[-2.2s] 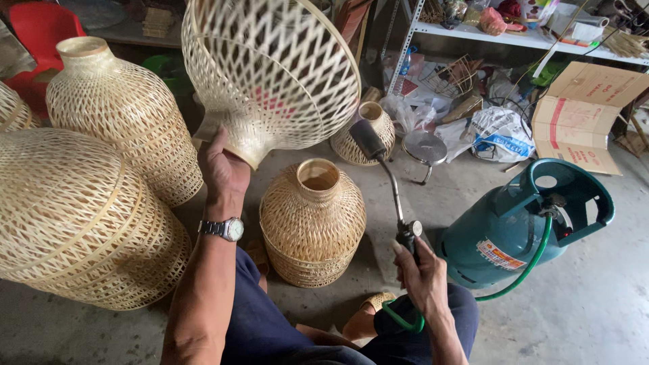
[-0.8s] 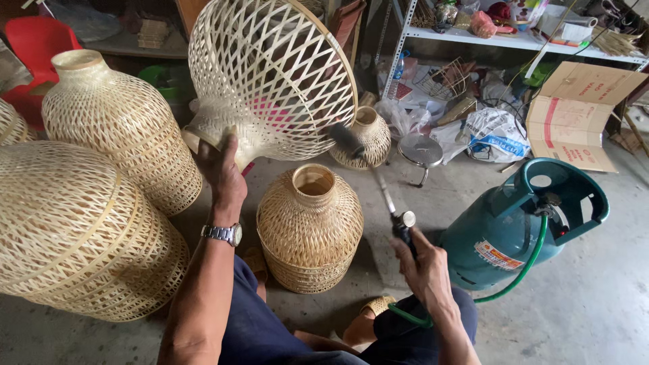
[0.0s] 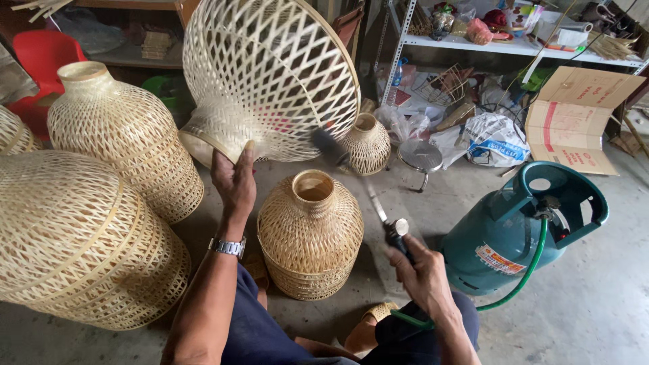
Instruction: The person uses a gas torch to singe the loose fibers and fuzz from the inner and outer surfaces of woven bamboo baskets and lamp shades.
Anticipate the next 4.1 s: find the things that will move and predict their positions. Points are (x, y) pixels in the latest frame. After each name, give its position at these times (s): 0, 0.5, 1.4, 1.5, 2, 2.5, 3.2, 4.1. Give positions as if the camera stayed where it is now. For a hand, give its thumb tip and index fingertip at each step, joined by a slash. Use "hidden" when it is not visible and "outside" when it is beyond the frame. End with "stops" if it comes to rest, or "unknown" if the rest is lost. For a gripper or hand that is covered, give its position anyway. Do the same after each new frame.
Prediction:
flared woven bamboo lamp shade: (268, 86) (265, 84) (271, 82) (273, 83) (272, 91) (269, 93) (272, 93) (280, 139)
gas torch with black handle and green hose: (375, 203) (392, 193) (412, 166) (420, 160) (421, 143) (415, 154) (399, 147) (470, 125)
left hand: (249, 147)/(237, 130) (255, 152)/(249, 138) (262, 165)/(260, 167) (260, 169)/(259, 170) (262, 181)/(265, 169) (262, 184)/(266, 167) (259, 178)/(260, 170) (217, 182)/(226, 166)
right hand: (391, 250)/(395, 239) (403, 242)/(405, 234) (427, 221)/(430, 215) (436, 213)/(439, 213) (443, 189)/(449, 202) (435, 204)/(443, 201) (435, 189)/(443, 176) (512, 163)/(519, 175)

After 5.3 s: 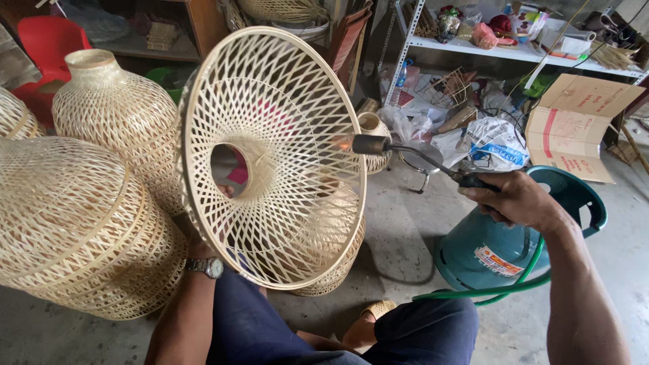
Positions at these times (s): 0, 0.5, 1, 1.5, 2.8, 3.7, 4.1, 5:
flared woven bamboo lamp shade: (272, 160) (295, 169) (294, 171) (297, 200) (338, 213) (322, 149) (295, 120) (296, 104)
gas torch with black handle and green hose: (428, 160) (392, 162) (411, 151) (422, 154) (366, 198) (402, 169) (425, 195) (390, 217)
left hand: (208, 186)/(223, 183) (220, 195)/(238, 196) (224, 203)/(241, 203) (252, 224)/(270, 219) (242, 202)/(244, 194) (234, 171)/(240, 158) (220, 164)/(201, 137) (217, 170)/(195, 147)
right hand: (465, 192)/(467, 194) (417, 194)/(425, 187) (432, 197)/(439, 192) (415, 203)/(416, 213) (394, 238)/(401, 226) (414, 221)/(427, 208) (442, 243)/(456, 228) (411, 265)/(424, 241)

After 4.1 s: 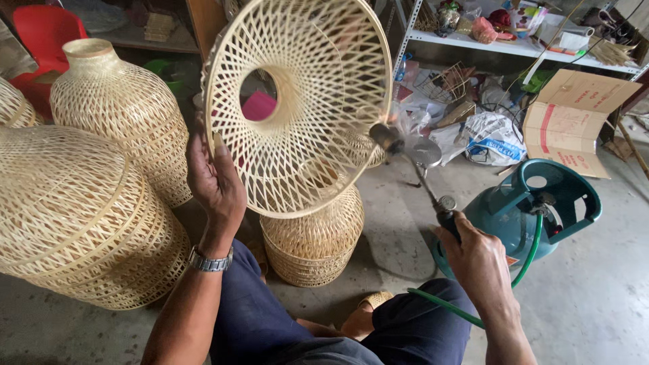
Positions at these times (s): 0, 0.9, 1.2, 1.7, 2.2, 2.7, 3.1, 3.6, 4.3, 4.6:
flared woven bamboo lamp shade: (296, 103) (298, 87) (305, 88) (322, 101) (338, 111) (342, 119) (330, 123) (347, 152) (391, 220) (388, 222)
gas torch with black handle and green hose: (424, 182) (389, 204) (391, 196) (390, 152) (376, 147) (366, 139) (442, 138) (458, 110) (453, 112) (458, 109)
left hand: (221, 147)/(202, 119) (218, 152)/(196, 128) (226, 156)/(205, 132) (242, 162)/(226, 139) (255, 167)/(244, 148) (264, 175)/(253, 154) (254, 184)/(242, 169) (297, 214)/(292, 204) (340, 190)/(335, 176) (332, 186)/(333, 178)
right hand: (440, 230)/(454, 216) (409, 251)/(422, 228) (412, 239)/(422, 218) (403, 193)/(414, 183) (391, 188)/(402, 175) (381, 186)/(390, 173) (423, 194)/(438, 199) (460, 177)/(474, 177) (486, 165)/(499, 157) (488, 165)/(504, 155)

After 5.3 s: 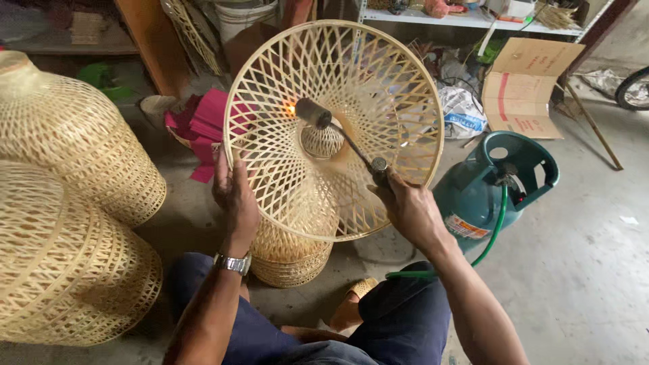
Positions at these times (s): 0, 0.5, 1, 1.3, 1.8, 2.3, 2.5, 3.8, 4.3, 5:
flared woven bamboo lamp shade: (333, 130) (321, 119) (297, 103) (281, 104) (264, 102) (271, 112) (280, 116) (313, 132) (314, 133) (316, 165)
gas torch with black handle and green hose: (357, 150) (336, 174) (338, 196) (370, 202) (371, 205) (402, 170) (377, 176) (348, 177) (335, 191) (378, 140)
left hand: (236, 163)/(224, 143) (226, 166)/(210, 143) (207, 164)/(184, 139) (194, 166)/(169, 145) (189, 171)/(160, 154) (195, 173)/(170, 155) (204, 174)/(178, 154) (227, 181)/(206, 158) (228, 178)/(206, 154) (229, 186)/(219, 164)
right hand: (375, 193)/(382, 181) (364, 207)/(372, 192) (367, 230)/(373, 209) (393, 247)/(401, 226) (391, 254)/(399, 234) (413, 211)/(426, 194) (396, 211)/(406, 194) (369, 213)/(379, 197) (369, 224)/(371, 211) (386, 200)/(389, 189)

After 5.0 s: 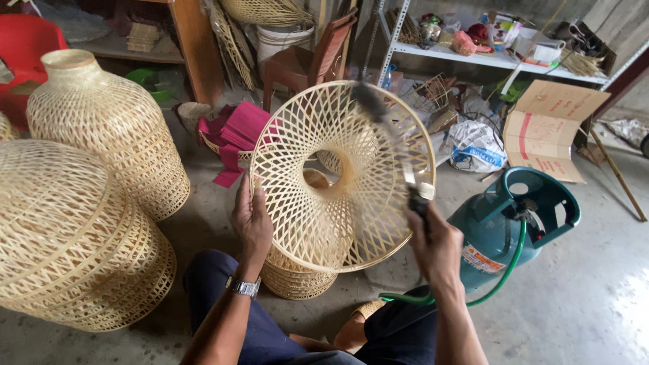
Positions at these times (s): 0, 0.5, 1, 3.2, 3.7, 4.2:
flared woven bamboo lamp shade: (341, 176) (361, 197) (353, 234) outside outside outside
gas torch with black handle and green hose: (404, 157) (363, 150) (391, 161) hidden (391, 192) (375, 226)
left hand: (259, 189)/(251, 168) (309, 223)/(299, 203) (300, 211)/(289, 195) outside outside (133, 296)/(124, 277)
right hand: (407, 215)/(411, 205) (368, 218)/(367, 211) (391, 228)/(388, 217) unknown

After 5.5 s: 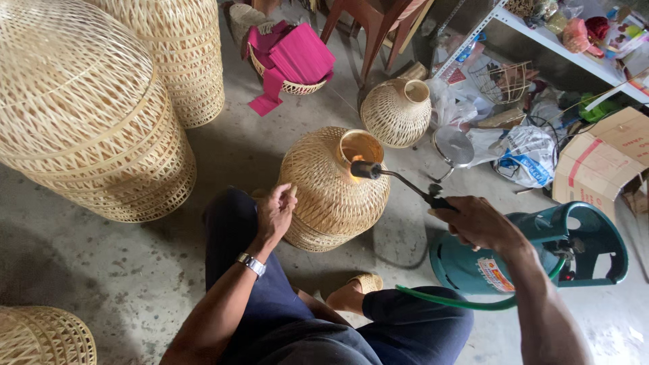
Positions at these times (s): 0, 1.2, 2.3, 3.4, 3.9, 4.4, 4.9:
gas torch with black handle and green hose: (409, 185) (419, 121) (379, 172) (441, 175) (411, 135) (428, 183) (463, 202)
left hand: (295, 192)/(292, 187) (295, 165)/(291, 163) (287, 166)/(285, 165) (290, 173)/(286, 172) (289, 173)/(286, 172) (289, 172)/(285, 169) (344, 177)/(344, 158)
right hand: (433, 211)/(446, 225) (430, 123)/(450, 134) (401, 191)/(418, 188) (466, 200)/(478, 221) (429, 150)/(442, 167) (454, 210)/(461, 219) (463, 237)/(462, 257)

